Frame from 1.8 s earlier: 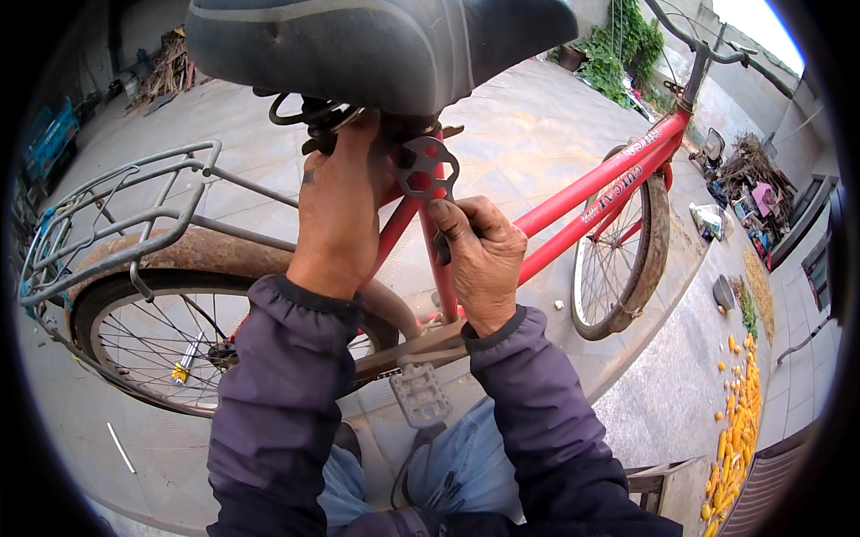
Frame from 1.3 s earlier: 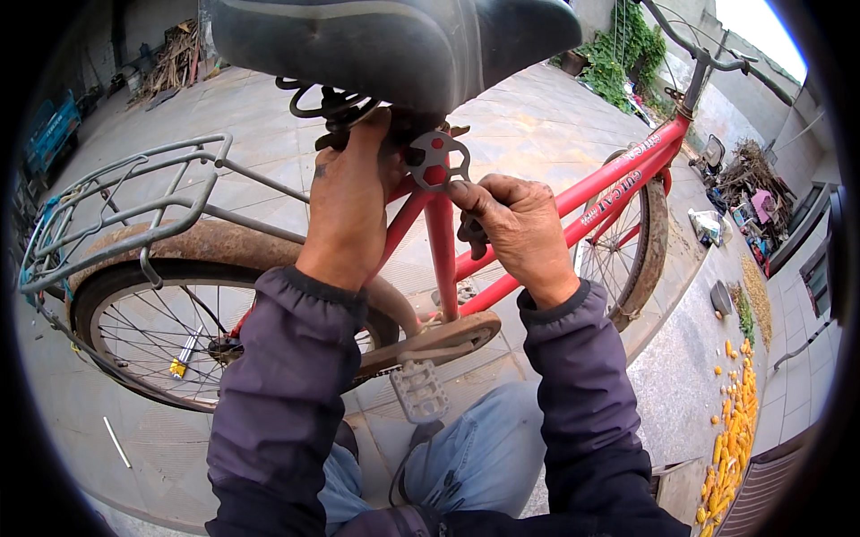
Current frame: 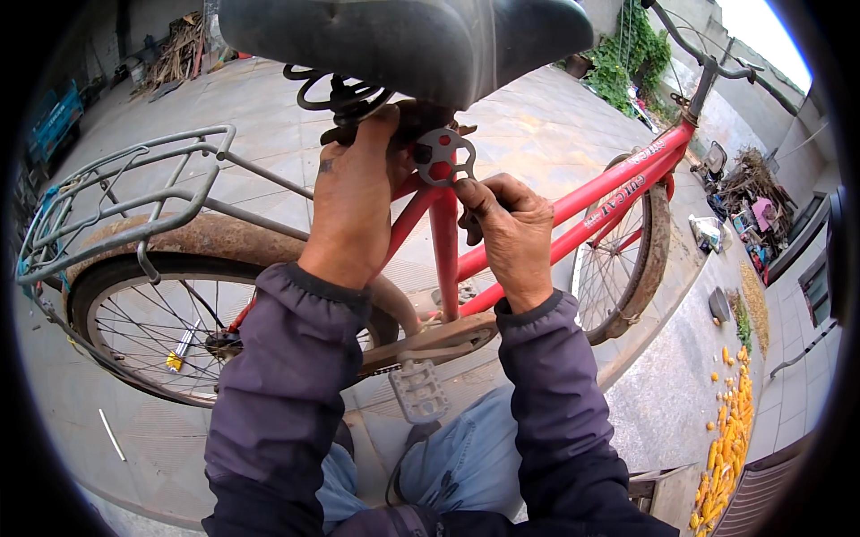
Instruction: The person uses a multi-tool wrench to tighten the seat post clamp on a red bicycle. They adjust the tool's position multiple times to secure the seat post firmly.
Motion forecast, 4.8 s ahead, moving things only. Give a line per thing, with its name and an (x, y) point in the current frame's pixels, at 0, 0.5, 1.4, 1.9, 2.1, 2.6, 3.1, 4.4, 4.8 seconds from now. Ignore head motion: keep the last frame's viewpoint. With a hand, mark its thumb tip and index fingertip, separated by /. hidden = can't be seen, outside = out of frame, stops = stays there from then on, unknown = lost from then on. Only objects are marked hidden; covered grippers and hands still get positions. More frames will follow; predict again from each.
flat metal multi-hole wrench: (458, 181) (479, 143) (461, 197) (452, 185) (455, 187) (478, 138) (562, 127) (478, 143) (509, 168)
right hand: (461, 184)/(464, 199) (487, 154)/(524, 148) (462, 206)/(467, 218) (457, 195)/(459, 218) (459, 201)/(461, 220) (508, 130)/(525, 141) (605, 133)/(594, 142) (520, 142)/(525, 131) (541, 183)/(538, 179)

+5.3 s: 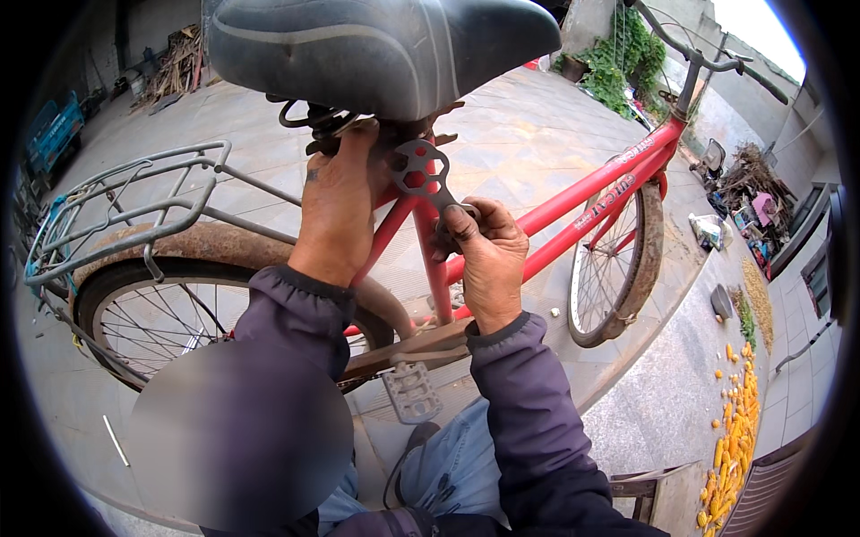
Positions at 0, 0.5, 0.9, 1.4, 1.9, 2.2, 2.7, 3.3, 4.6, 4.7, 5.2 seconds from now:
flat metal multi-hole wrench: (437, 193) (457, 148) (492, 179) (440, 192) (459, 166) (462, 130) (439, 187) (439, 189) (431, 201) (422, 208) (403, 211)
left hand: (369, 122)/(395, 117) (366, 120)/(403, 130) (364, 122)/(396, 128) (370, 122)/(396, 115) (368, 126)/(401, 130) (366, 125)/(395, 132) (362, 127)/(386, 119) (365, 123)/(391, 119) (372, 130)/(394, 143) (362, 129)/(387, 139) (365, 120)/(393, 133)
right hand: (451, 212)/(455, 206) (496, 148)/(500, 137) (518, 194)/(516, 185) (456, 205)/(458, 201) (487, 171)/(492, 165) (508, 116)/(509, 108) (470, 193)/(469, 191) (470, 200)/(471, 201) (450, 217)/(451, 221) (433, 231)/(432, 237) (399, 241)/(398, 249)

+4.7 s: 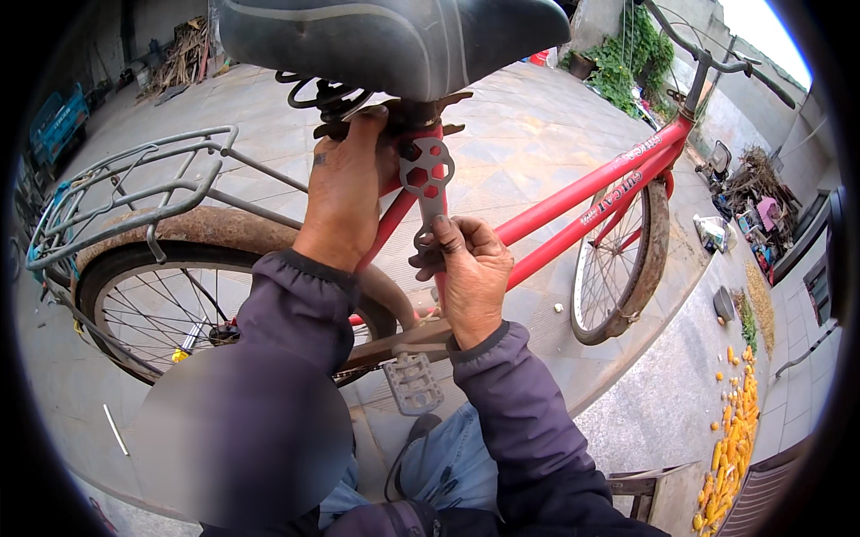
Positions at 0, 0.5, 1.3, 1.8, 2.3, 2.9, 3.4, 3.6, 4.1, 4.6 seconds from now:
flat metal multi-hole wrench: (431, 196) (412, 198) (460, 123) (456, 184) (410, 207) (430, 196) (481, 112) (498, 154) (423, 198) (409, 201)
left hand: (372, 115)/(398, 126) (376, 106)/(404, 119) (379, 106)/(401, 112) (377, 106)/(405, 109) (370, 114)/(390, 115) (371, 111)/(396, 122) (379, 108)/(405, 116) (377, 109)/(400, 110) (378, 111)/(396, 109) (374, 109)/(393, 110)
right hand: (442, 219)/(440, 225) (407, 228)/(406, 236) (512, 86)/(512, 88) (498, 187)/(488, 196) (407, 237)/(397, 246) (443, 212)/(437, 227) (517, 88)/(521, 90) (550, 143)/(540, 154) (435, 216)/(430, 224) (415, 220)/(400, 247)

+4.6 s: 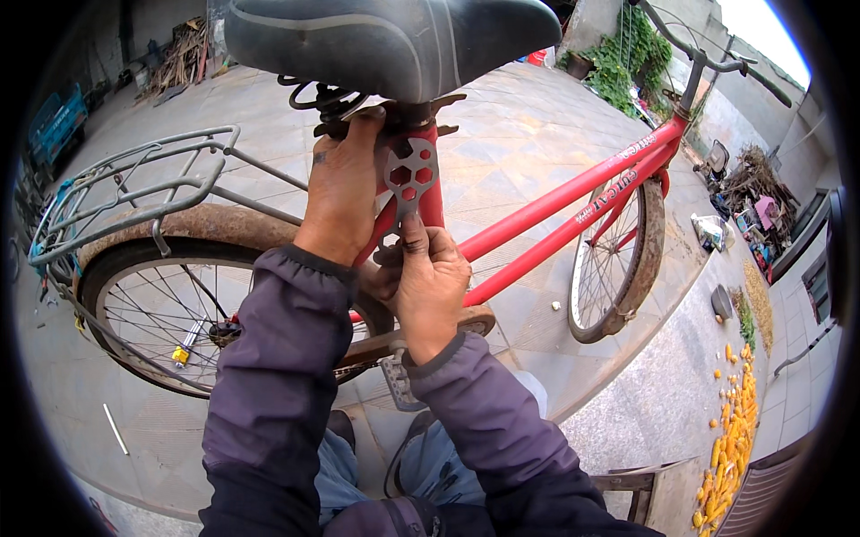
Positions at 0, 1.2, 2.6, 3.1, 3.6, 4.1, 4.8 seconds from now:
flat metal multi-hole wrench: (407, 199) (476, 164) (397, 197) (437, 189) (488, 118) (449, 182) (421, 199)
left hand: (373, 110)/(391, 110) (379, 111)/(397, 110) (377, 114)/(395, 129) (377, 113)/(397, 126) (371, 113)/(391, 118) (374, 110)/(397, 109) (370, 108)/(390, 108)
right hand: (413, 216)/(399, 243) (513, 175)/(507, 180) (398, 224)/(387, 236) (449, 209)/(449, 218) (532, 99)/(536, 102) (488, 186)/(478, 195) (434, 218)/(429, 226)

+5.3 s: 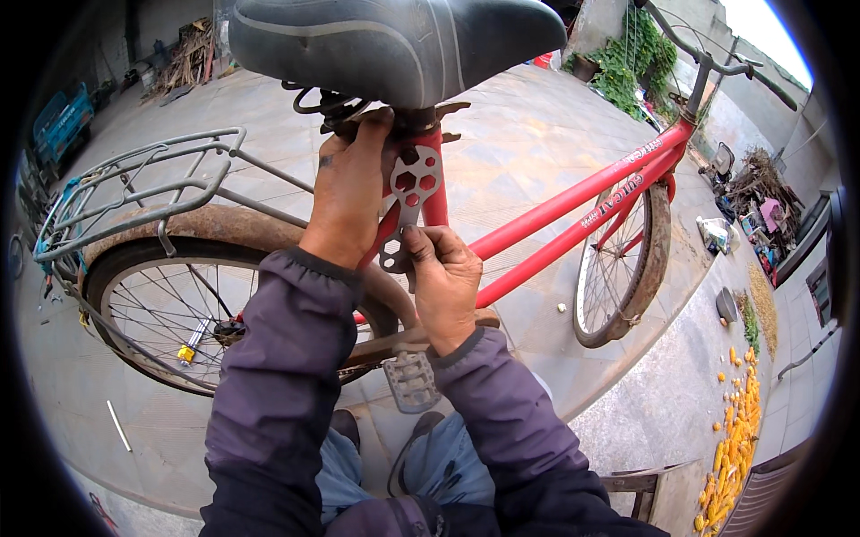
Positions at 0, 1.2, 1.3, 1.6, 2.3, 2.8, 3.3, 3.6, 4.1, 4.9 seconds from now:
flat metal multi-hole wrench: (410, 205) (520, 128) (518, 134) (469, 188) (431, 201) (423, 201) (593, 95) (473, 207) (430, 197) (460, 117)
left hand: (382, 113)/(398, 126) (386, 112)/(403, 110) (385, 112)/(402, 109) (382, 110)/(405, 109) (378, 113)/(398, 118) (381, 112)/(402, 119) (381, 114)/(395, 110) (383, 114)/(399, 110) stops
right hand: (407, 231)/(403, 243) (563, 106)/(556, 123) (561, 118)/(552, 137) (513, 186)/(499, 198) (449, 218)/(439, 228) (430, 218)/(425, 232) (614, 116)/(606, 131) (490, 223)/(483, 233) (441, 216)/(439, 225) (498, 94)/(507, 86)

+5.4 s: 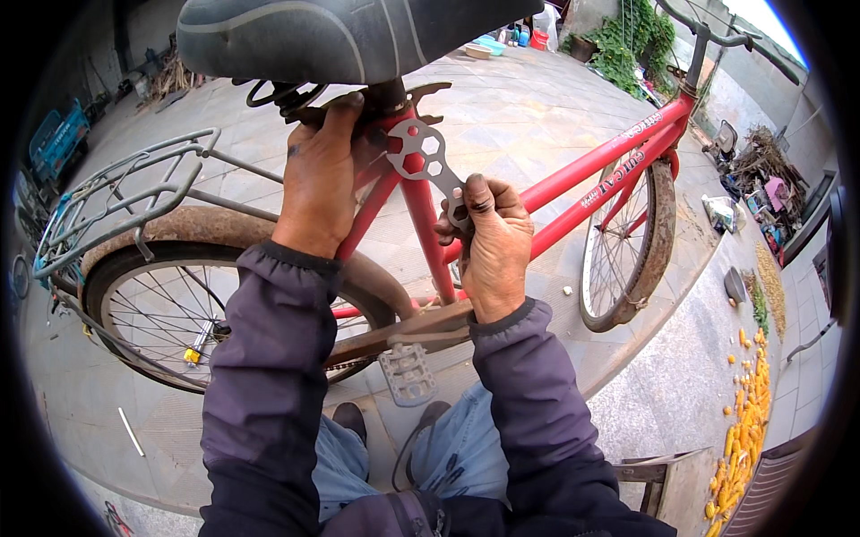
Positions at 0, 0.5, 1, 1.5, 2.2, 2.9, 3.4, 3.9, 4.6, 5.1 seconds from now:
flat metal multi-hole wrench: (441, 175) (427, 184) (413, 187) (422, 179) (432, 169) (423, 175) (476, 149) (434, 178) (416, 175) (427, 162)
right hand: (477, 180)/(469, 185) (439, 201)/(432, 201) (417, 207)/(414, 205) (442, 189)/(439, 189) (452, 183)/(452, 183) (445, 186)/(443, 187) (517, 143)/(506, 152) (467, 185)/(460, 185) (438, 189)/(427, 197) (455, 166)/(444, 172)

